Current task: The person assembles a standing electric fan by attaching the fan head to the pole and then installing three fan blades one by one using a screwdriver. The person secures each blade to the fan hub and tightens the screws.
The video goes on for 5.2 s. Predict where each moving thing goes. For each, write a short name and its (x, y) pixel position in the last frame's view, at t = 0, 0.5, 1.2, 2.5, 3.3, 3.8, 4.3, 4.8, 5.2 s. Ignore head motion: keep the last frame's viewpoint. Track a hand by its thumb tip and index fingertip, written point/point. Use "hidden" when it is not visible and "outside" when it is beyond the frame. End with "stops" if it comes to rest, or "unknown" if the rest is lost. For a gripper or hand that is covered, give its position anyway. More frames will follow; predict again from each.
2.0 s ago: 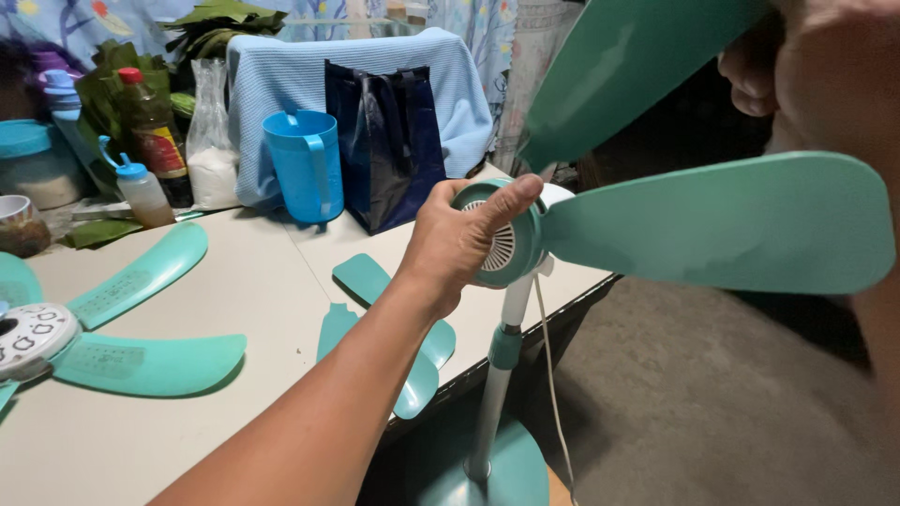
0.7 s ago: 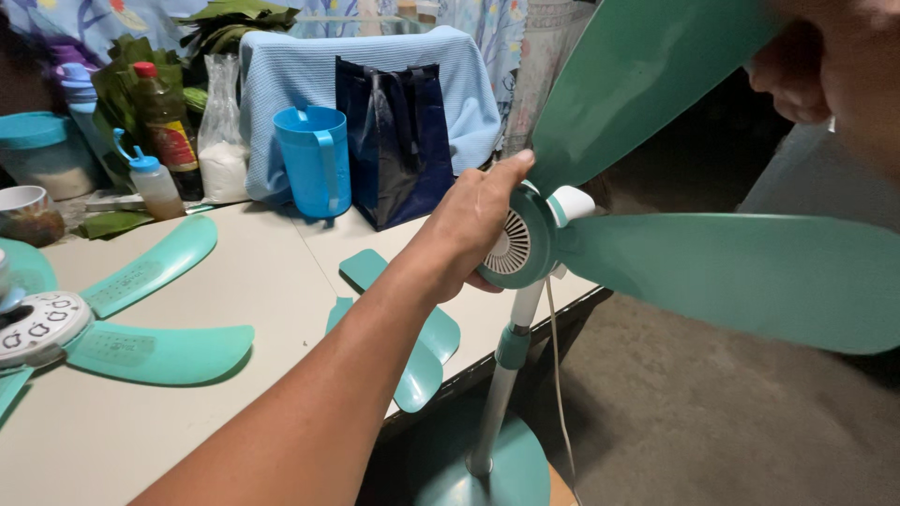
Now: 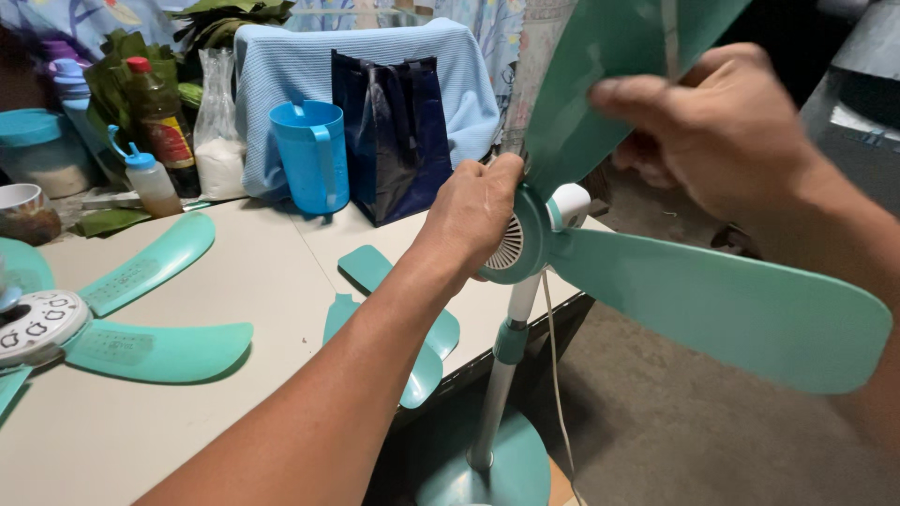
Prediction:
teal standing fan: (515, 236) (511, 236) (507, 239) (503, 237) (502, 230) (510, 217) (497, 212) stops
teal fan blade: (619, 63) (623, 64) (631, 59) (470, 52) (418, 104) (692, 85) (699, 90) (675, 101) (690, 117)
screwdriver: (672, 63) (629, 92) (606, 109) hidden (699, 95) (639, 83) (582, 71) (564, 87) (579, 104)
left hand: (510, 157)/(502, 187) (509, 158)/(516, 176) (504, 162)/(498, 185) (510, 173)/(525, 201) (486, 164)/(509, 205) (552, 230)/(505, 168) (550, 232)/(472, 161) (541, 233)/(479, 166) (547, 247)/(486, 163)
right hand: (603, 94)/(617, 134) (583, 125)/(580, 160) (568, 147)/(559, 162) (660, 101)/(680, 147) (636, 116)/(630, 148) (618, 181)/(625, 198) (572, 169)/(570, 191) (549, 174)/(552, 197) (560, 198)/(558, 219)

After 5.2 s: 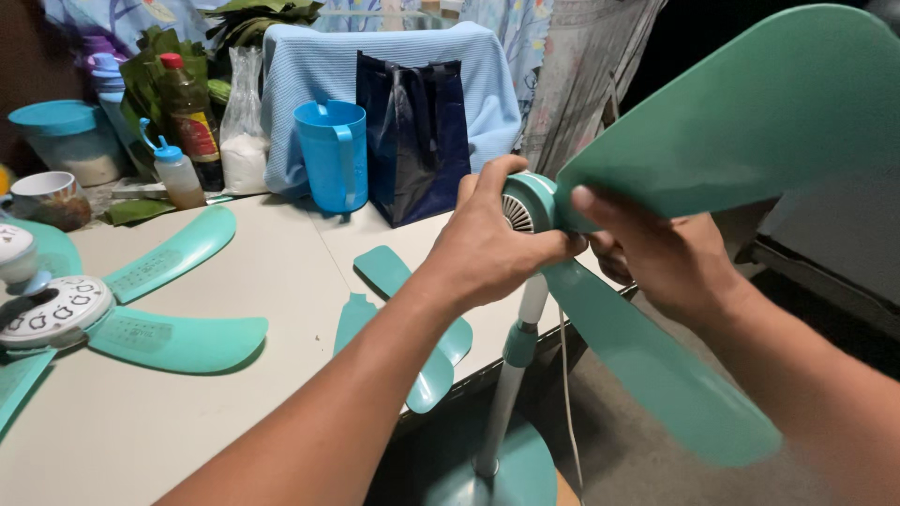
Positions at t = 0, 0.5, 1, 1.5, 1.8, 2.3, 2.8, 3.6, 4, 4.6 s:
teal standing fan: (526, 214) (509, 223) (511, 220) (508, 221) (510, 217) (505, 226) (506, 235) (516, 221) stops
teal fan blade: (731, 124) (724, 242) (721, 228) (718, 222) (724, 224) (701, 240) (663, 361) (656, 347) stops
teal fan blade: (353, 320) (353, 320) (369, 311) (421, 226) (442, 142) (498, 148) (558, 168) (678, 87) (733, 99) (699, 95)
screwdriver: (615, 107) (642, 164) (648, 160) (647, 154) (655, 152) (630, 164) (643, 149) (669, 119) (668, 145) (649, 140)
left hand: (573, 249)/(515, 162) (377, 293)/(365, 294) (358, 319)/(345, 323) (401, 247)/(392, 225) (395, 127)/(380, 99) (439, 59)/(466, 75) (498, 72)/(524, 97) (503, 141)/(515, 188) (500, 144)/(511, 188) (505, 151)/(508, 178)
right hand: (590, 200)/(586, 221) (586, 240)/(589, 267) (593, 235)/(595, 266) (591, 237)/(594, 265) (597, 243)/(600, 261) (589, 268)/(595, 255) (574, 165)/(562, 211) (604, 120)/(614, 122) (604, 155)/(594, 195) (589, 160)/(585, 197)

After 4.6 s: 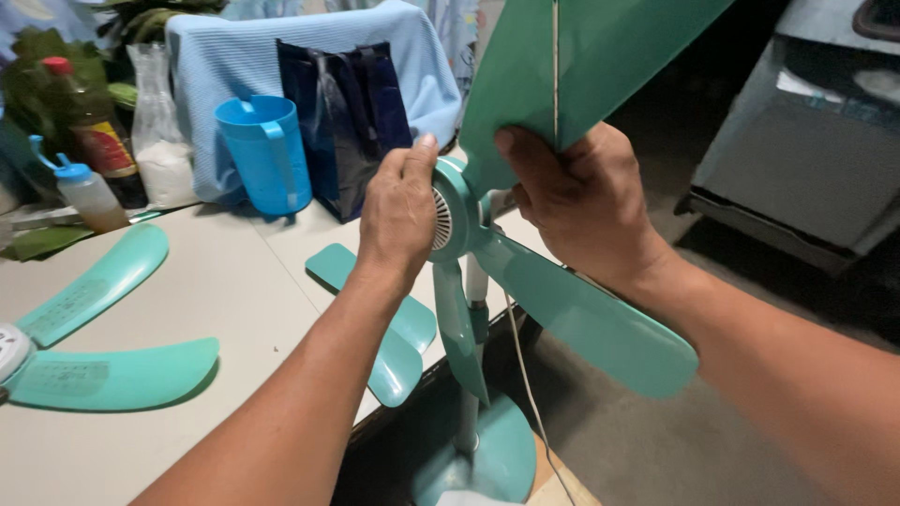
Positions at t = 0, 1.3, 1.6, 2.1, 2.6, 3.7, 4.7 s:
teal standing fan: (450, 211) (469, 213) (455, 212) (465, 217) (502, 219) (539, 263) (533, 289)
teal fan blade: (591, 316) (555, 339) (576, 339) (599, 345) (675, 313) (685, 439) (632, 447)
teal fan blade: (577, 63) (649, 154) (658, 133) (692, 144) (716, 85) (840, 208) (895, 330)
teal fan blade: (394, 370) (394, 370) (394, 370) (377, 356) (354, 346) (535, 123) (652, 93)
screwdriver: (557, 112) (540, 199) (557, 188) (598, 187) (645, 137) (715, 257) hidden
left hand: (426, 138)/(437, 165) (449, 138)/(448, 161) (419, 153)/(434, 177) (372, 346)/(335, 354) (352, 332)/(349, 344) (488, 143)/(501, 132) (585, 114)/(603, 98)
right hand: (502, 139)/(505, 178) (507, 205)/(499, 217) (512, 199)/(515, 226) (534, 203)/(543, 232) (579, 179)/(603, 223) (637, 308)/(649, 306) (731, 360)/(759, 371)

